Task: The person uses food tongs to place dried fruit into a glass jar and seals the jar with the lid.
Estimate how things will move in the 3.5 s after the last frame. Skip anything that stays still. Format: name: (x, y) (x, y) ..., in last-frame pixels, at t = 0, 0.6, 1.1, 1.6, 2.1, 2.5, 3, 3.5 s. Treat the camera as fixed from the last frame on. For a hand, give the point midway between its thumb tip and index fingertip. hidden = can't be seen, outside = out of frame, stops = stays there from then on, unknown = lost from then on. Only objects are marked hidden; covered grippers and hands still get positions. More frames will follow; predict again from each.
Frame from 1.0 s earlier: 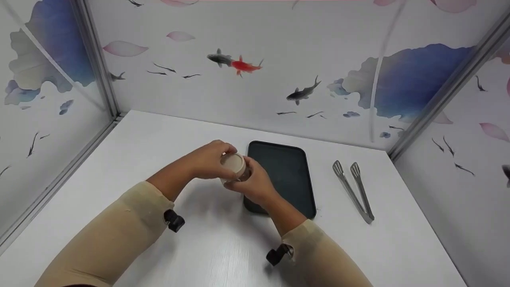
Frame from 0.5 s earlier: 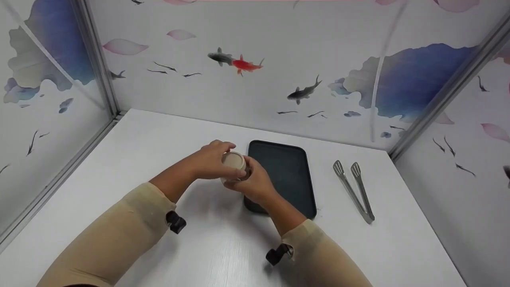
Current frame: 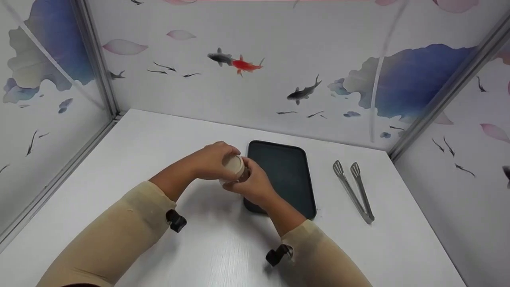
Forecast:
left hand: (243, 166) (245, 159) (243, 166) (242, 163) (234, 161) (234, 161) (233, 161) (232, 167)
right hand: (233, 171) (234, 171) (233, 172) (235, 169) (240, 163) (238, 161) (236, 162) (238, 167)

